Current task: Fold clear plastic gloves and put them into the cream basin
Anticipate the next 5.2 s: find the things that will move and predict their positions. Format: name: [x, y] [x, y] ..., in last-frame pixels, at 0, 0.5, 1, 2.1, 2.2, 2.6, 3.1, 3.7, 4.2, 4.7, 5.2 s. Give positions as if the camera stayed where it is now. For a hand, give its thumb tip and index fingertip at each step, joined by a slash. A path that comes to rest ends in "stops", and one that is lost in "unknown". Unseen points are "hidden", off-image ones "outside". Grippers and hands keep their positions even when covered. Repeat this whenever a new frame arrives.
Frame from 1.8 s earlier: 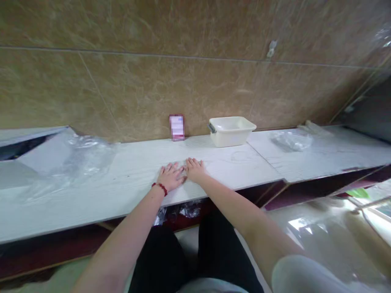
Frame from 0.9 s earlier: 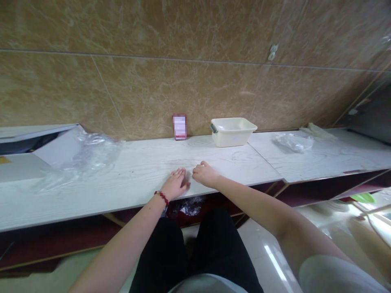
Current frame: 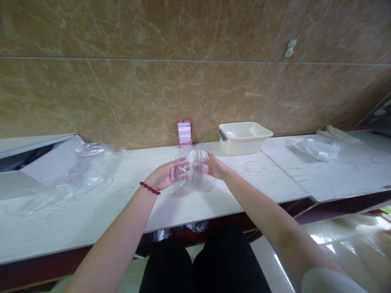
clear plastic glove: [193, 169] [185, 169] [185, 167] [187, 165] [188, 163] [183, 161] [183, 160] [183, 158] [184, 161] [181, 169] [180, 171]
left hand: [181, 162]/[186, 159] [177, 163]/[180, 159] [178, 166]/[180, 161] [180, 165]/[180, 163] [181, 165]/[179, 162] [180, 165]/[179, 157] [178, 164]/[176, 155] [177, 163]/[175, 155] [180, 166]/[178, 156] [185, 172]/[183, 164] [184, 174]/[186, 165]
right hand: [208, 151]/[193, 163] [191, 165]/[190, 166] [193, 161]/[191, 161] [199, 162]/[197, 162] [199, 161]/[198, 162] [194, 158]/[192, 157] [194, 158]/[196, 149] [190, 162]/[190, 163] [192, 162]/[194, 160] [184, 166]/[182, 158] [181, 173]/[181, 166]

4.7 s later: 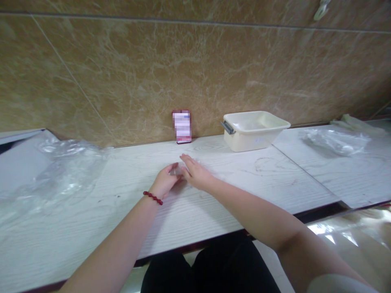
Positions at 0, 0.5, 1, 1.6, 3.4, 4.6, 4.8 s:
clear plastic glove: [179, 171] [178, 173] [185, 170] [191, 174] hidden [255, 123] [253, 123]
left hand: [184, 175]/[181, 163] [183, 177]/[185, 166] [180, 178]/[183, 165] [183, 175]/[185, 161] [177, 166]/[180, 159] stops
right hand: [183, 168]/[180, 157] [179, 176]/[179, 166] [191, 162]/[193, 154] [195, 170]/[195, 170] unknown

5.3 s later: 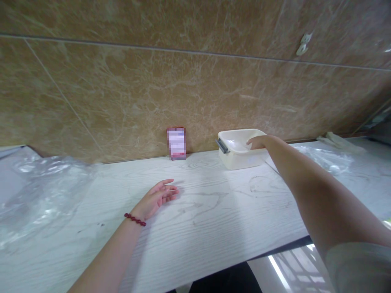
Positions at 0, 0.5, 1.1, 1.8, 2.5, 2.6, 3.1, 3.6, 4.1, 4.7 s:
clear plastic glove: hidden hidden hidden hidden hidden hidden [49, 194] [52, 192] [147, 193] [154, 199]
left hand: [170, 189]/[173, 181] [170, 189]/[173, 181] [170, 189]/[173, 181] [169, 188]/[170, 180] [103, 187]/[101, 178] [92, 190]/[90, 181] [79, 199]/[64, 199] [80, 186]/[80, 190] [127, 183]/[128, 183] [135, 186]/[131, 188]
right hand: [252, 152]/[246, 145] [246, 149]/[249, 149] [246, 138]/[247, 139] [178, 182]/[176, 183] [175, 187]/[176, 187] [175, 188]/[176, 188] [174, 188]/[175, 189] [174, 189]/[175, 190] [172, 189]/[172, 185] [173, 184]/[172, 181]

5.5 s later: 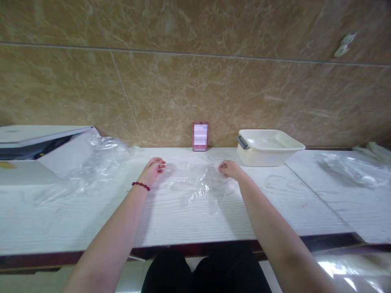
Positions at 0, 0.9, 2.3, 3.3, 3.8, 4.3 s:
clear plastic glove: [197, 183] [216, 149] [199, 135] [201, 184] [201, 174] [202, 173]
left hand: [163, 162]/[161, 160] [163, 162]/[162, 161] [197, 119]/[197, 116] [187, 202]/[189, 202] [205, 194]/[206, 184] [208, 199]/[206, 184]
right hand: [219, 170]/[219, 169] [210, 135]/[207, 133] [211, 115]/[217, 109] [217, 205]/[214, 204] [209, 202]/[206, 193] [218, 173]/[218, 164]

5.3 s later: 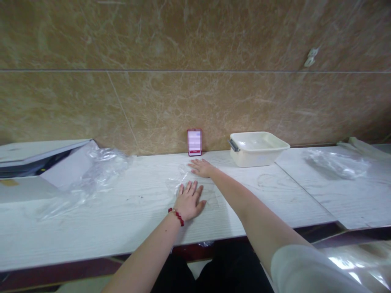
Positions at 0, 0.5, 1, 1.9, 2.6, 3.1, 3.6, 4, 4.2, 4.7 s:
left hand: [205, 201]/[203, 186] [193, 178]/[195, 171] [174, 166]/[171, 160] [170, 176]/[170, 178] [170, 180]/[170, 182] [181, 180]/[181, 172] [182, 177]/[184, 175] [182, 186]/[181, 179] [182, 190]/[181, 181] [182, 191]/[182, 182]
right hand: [192, 171]/[189, 164] [197, 174]/[198, 165] [196, 179]/[197, 170] [189, 190]/[183, 191] [188, 192]/[182, 193] [189, 186]/[187, 182] [192, 184]/[186, 180] [192, 185]/[186, 185] [194, 182]/[188, 182] [197, 179]/[192, 181]

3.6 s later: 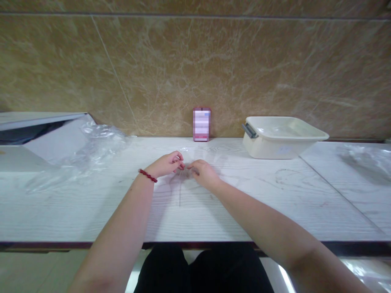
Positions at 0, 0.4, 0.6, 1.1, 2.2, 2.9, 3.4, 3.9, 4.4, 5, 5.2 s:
clear plastic glove: [194, 166] [194, 166] [194, 167] [195, 167] [195, 167] [195, 166] [196, 166] [201, 165] [204, 164] stops
left hand: [182, 162]/[185, 161] [182, 173]/[182, 166] [182, 178]/[182, 168] [182, 178]/[183, 168] [184, 177]/[185, 166] [181, 182]/[184, 167] [175, 190]/[183, 166] [184, 178]/[179, 155] [196, 162]/[195, 155] [199, 158]/[201, 155] [202, 162]/[204, 157]
right hand: [194, 172]/[187, 167] [194, 173]/[187, 172] [197, 170]/[190, 169] [200, 167]/[195, 169] [196, 173]/[194, 169] [198, 173]/[196, 167] [202, 172]/[200, 165] [222, 153]/[221, 151] [226, 155]/[226, 156] [211, 157]/[213, 152] [211, 151]/[211, 152]

